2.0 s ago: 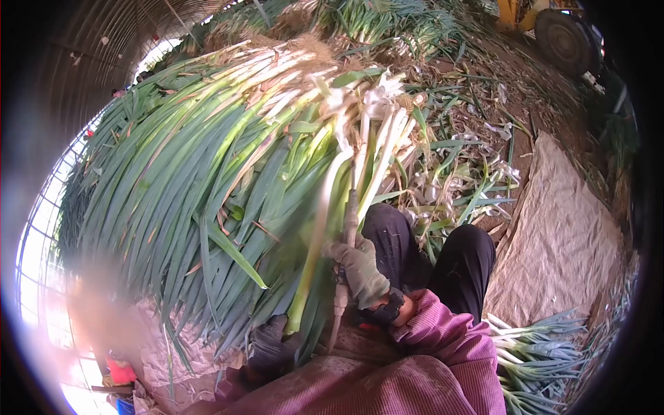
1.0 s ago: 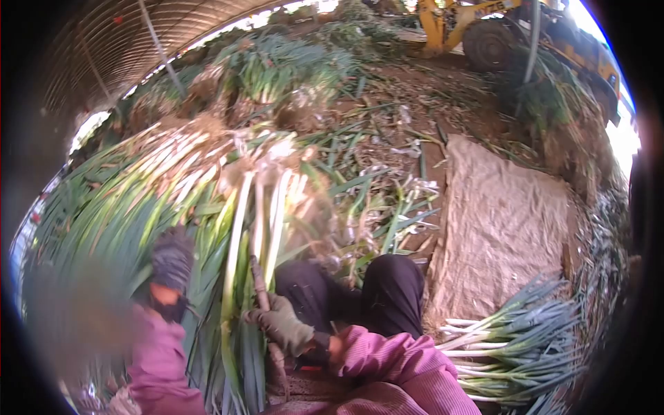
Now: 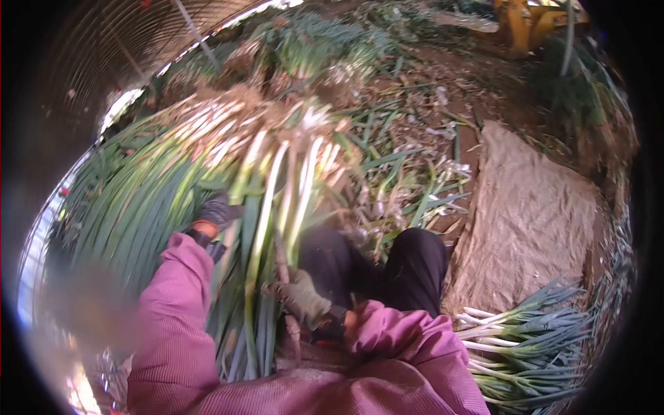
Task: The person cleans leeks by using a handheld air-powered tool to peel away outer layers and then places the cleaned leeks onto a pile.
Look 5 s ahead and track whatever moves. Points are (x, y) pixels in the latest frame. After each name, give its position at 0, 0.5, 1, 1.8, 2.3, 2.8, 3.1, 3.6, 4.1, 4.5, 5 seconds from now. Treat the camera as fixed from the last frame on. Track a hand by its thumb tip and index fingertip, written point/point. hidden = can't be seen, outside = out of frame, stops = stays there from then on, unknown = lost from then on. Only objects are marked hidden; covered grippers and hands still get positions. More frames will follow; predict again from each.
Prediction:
air peeling gun with metal nozzle: (283, 272) (272, 288) (271, 275) (263, 251) (258, 250) (259, 265) (258, 256) (262, 238) (257, 259) (275, 239) (285, 231)
thick leek: (237, 192) (248, 227) (247, 231) (243, 242) (233, 246) (239, 261) (239, 268) (234, 281) (219, 269) (234, 249) (266, 232)
left hand: (243, 210)/(227, 199) (250, 259)/(239, 239) (250, 271)/(237, 246) (255, 310)/(241, 292) (233, 292)/(222, 282) (234, 312)/(228, 300) (237, 326)/(228, 316) (237, 330)/(224, 321) (218, 331)/(224, 323) (239, 314)/(244, 302) (261, 293)/(249, 272)
right hand: (266, 287)/(269, 282) (257, 312)/(258, 303) (255, 297)/(256, 286) (247, 257)/(251, 258) (241, 262)/(247, 257) (245, 279)/(249, 279) (242, 268)/(248, 270) (246, 254)/(252, 254) (243, 284)/(246, 279) (256, 268)/(260, 256) (269, 254)/(271, 247)

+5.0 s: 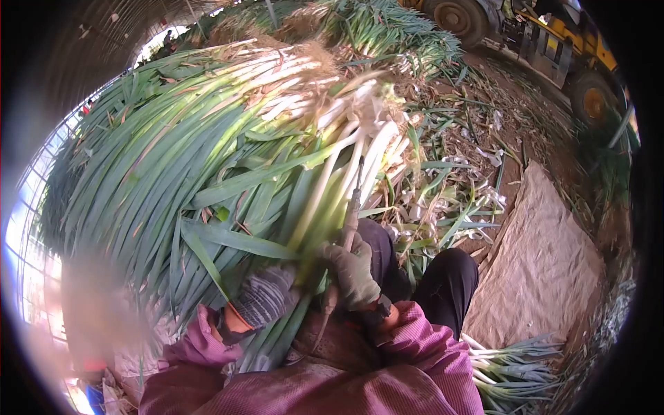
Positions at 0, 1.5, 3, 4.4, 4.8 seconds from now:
air peeling gun with metal nozzle: (351, 223) (314, 272) (328, 250) (284, 209) (286, 242)
thick leek: (327, 218) (346, 224) (346, 224) hidden hidden
straight leek with broad leaves: hidden (329, 160) (322, 169) (263, 257) (235, 252)
left hand: (299, 282)/(290, 255) (298, 176)/(289, 163) (307, 184)/(297, 174) (274, 300)/(266, 272) (244, 283)/(259, 263)
right hand: (327, 244)/(329, 236) (294, 299)/(301, 281) (306, 272)/(309, 263) (269, 220)/(271, 221) (269, 268)/(271, 265)

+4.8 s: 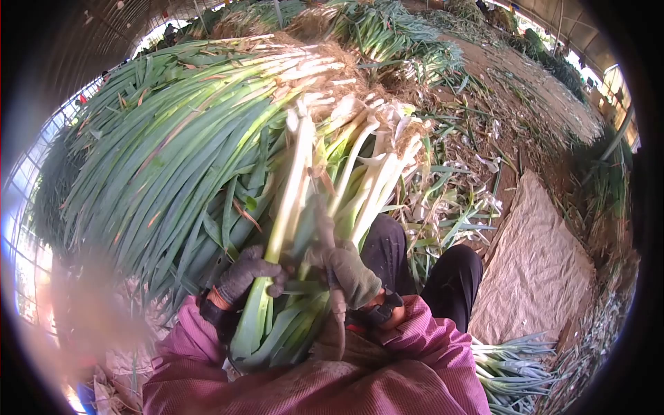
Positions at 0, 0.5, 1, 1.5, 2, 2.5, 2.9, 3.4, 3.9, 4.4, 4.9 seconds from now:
air peeling gun with metal nozzle: (326, 230) (346, 232) (352, 231) (374, 230) (396, 224) (374, 231) (377, 231) (378, 233) (368, 241) (355, 250) (352, 247)
straight leek with broad leaves: (277, 239) (308, 275) (309, 292) (355, 222) (371, 197) (386, 203) (386, 203) hidden hidden hidden hidden
long pale leek: hidden hidden hidden hidden hidden (346, 142) (344, 163) (352, 174) (351, 161) (333, 177) hidden
thin leek with bent root end: hidden hidden hidden hidden hidden hidden hidden hidden hidden (320, 186) (337, 204)
left hand: (280, 271)/(290, 253) (306, 314)/(311, 296) (306, 337)/(302, 320) (335, 246)/(329, 229) (350, 212)/(349, 198) (337, 156)/(331, 139) (341, 172)/(328, 163) (338, 207)/(327, 188) (344, 178)/(331, 175) (316, 206)/(311, 210) (324, 229)/(312, 220)
right hand: (309, 256)/(308, 253) (330, 260)/(330, 256) (335, 259)/(333, 255) (353, 255)/(352, 253) (375, 247)/(372, 241) (354, 246)/(353, 249) (359, 250)/(354, 251) (355, 251)/(357, 249) (352, 265)/(353, 261) (333, 280)/(330, 269) (332, 274)/(330, 263)

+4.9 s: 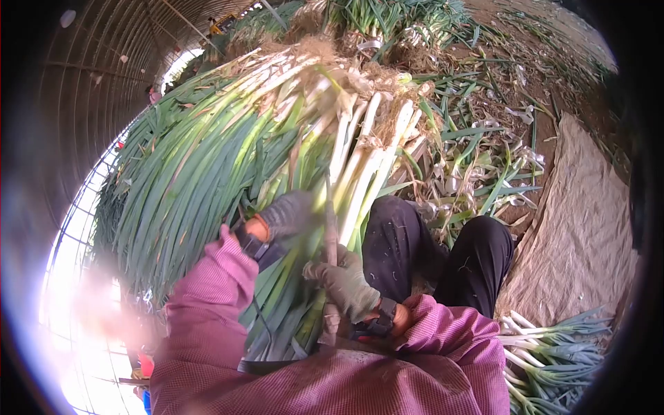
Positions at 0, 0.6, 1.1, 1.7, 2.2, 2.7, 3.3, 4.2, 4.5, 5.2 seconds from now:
air peeling gun with metal nozzle: (332, 239) (331, 245) (328, 227) (325, 236) (358, 210) (314, 239) (321, 241) (302, 277) (298, 281) (313, 260)
thin leek with bent root end: (325, 197) (306, 257) (306, 270) (295, 276) (347, 160) (344, 174) stops
leek with brownish outer skin: hidden hidden hidden (282, 161) (282, 161) (290, 162) (307, 173) (294, 198) (294, 199) (302, 177)
left hand: (314, 223)/(304, 217) (298, 296)/(299, 286) (303, 308)/(290, 299) (293, 315)/(285, 308) (336, 195)/(331, 191) (290, 176)/(281, 168) (303, 202)/(293, 193) (280, 236)/(270, 221) (284, 232)/(277, 223) (303, 201)/(298, 173)
right hand: (308, 266)/(314, 256) (309, 271)/(312, 266) (307, 253)/(313, 248) (308, 259)/(312, 259) (328, 240)/(334, 231) (299, 274)/(300, 265) (299, 269)/(301, 264) (282, 303)/(286, 290) (282, 309)/(286, 299) (293, 283)/(300, 273)

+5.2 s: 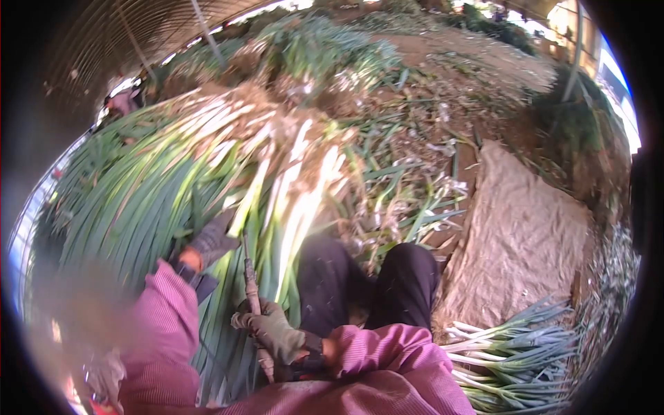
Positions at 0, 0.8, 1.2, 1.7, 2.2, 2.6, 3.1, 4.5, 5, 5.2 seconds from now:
air peeling gun with metal nozzle: (253, 295) (246, 279) (215, 300) (211, 248) (224, 242) (230, 258) (234, 298) (219, 280) (260, 268) (277, 267)
leek with brownish outer skin: (240, 218) (207, 294) (168, 281) (179, 271) (163, 277) (194, 280) (194, 246) hidden hidden hidden
leek with forked green leaves: hidden hidden hidden hidden hidden hidden hidden (203, 312) (218, 299) (251, 267)
left hand: (238, 242)/(233, 216) (224, 338)/(210, 314) (205, 295)/(213, 293) (219, 305)/(226, 298) (214, 315)/(209, 303) (215, 324)/(209, 314) (214, 256)/(209, 253) (201, 357)/(223, 362) (215, 335)/(228, 337) (248, 299)/(250, 292)
right hand: (238, 317)/(242, 309) (229, 305)/(233, 304) (200, 319)/(205, 314) (203, 265)/(208, 266) (219, 252)/(218, 257) (219, 276)/(223, 276) (217, 313)/(220, 305) (210, 304)/(213, 300) (236, 291)/(243, 287) (257, 276)/(259, 275)

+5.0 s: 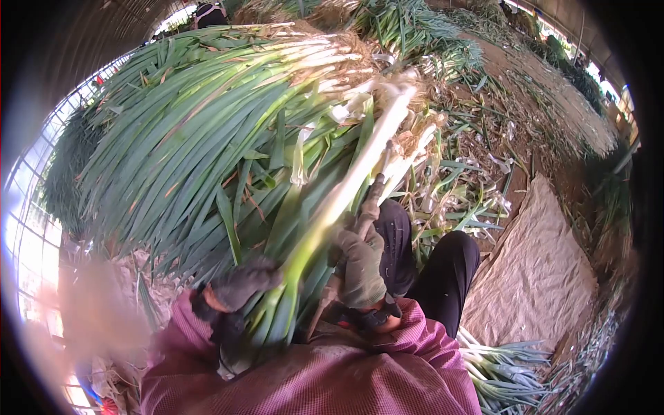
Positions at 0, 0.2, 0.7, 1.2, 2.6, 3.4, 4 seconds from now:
air peeling gun with metal nozzle: (367, 215) (376, 219) (383, 211) (373, 209) (302, 245) (324, 225) (322, 222)
leek with forked green leaves: (314, 237) (346, 211) (367, 198) (352, 197) hidden hidden hidden
leek with loose outer leaves: hidden hidden hidden hidden (299, 187) (315, 171) (318, 172)
left hand: (280, 275)/(289, 280) (315, 243)/(318, 237) (362, 163)/(359, 158) (321, 180)/(317, 171) (277, 216)/(268, 195) (300, 100)/(305, 94) (299, 195)/(296, 171)
right hand: (332, 233)/(339, 231) (352, 222)/(354, 222) (358, 224)/(361, 223) (346, 235)/(346, 222) (277, 262)/(280, 256) (298, 246)/(301, 245) (294, 239)/(298, 236)

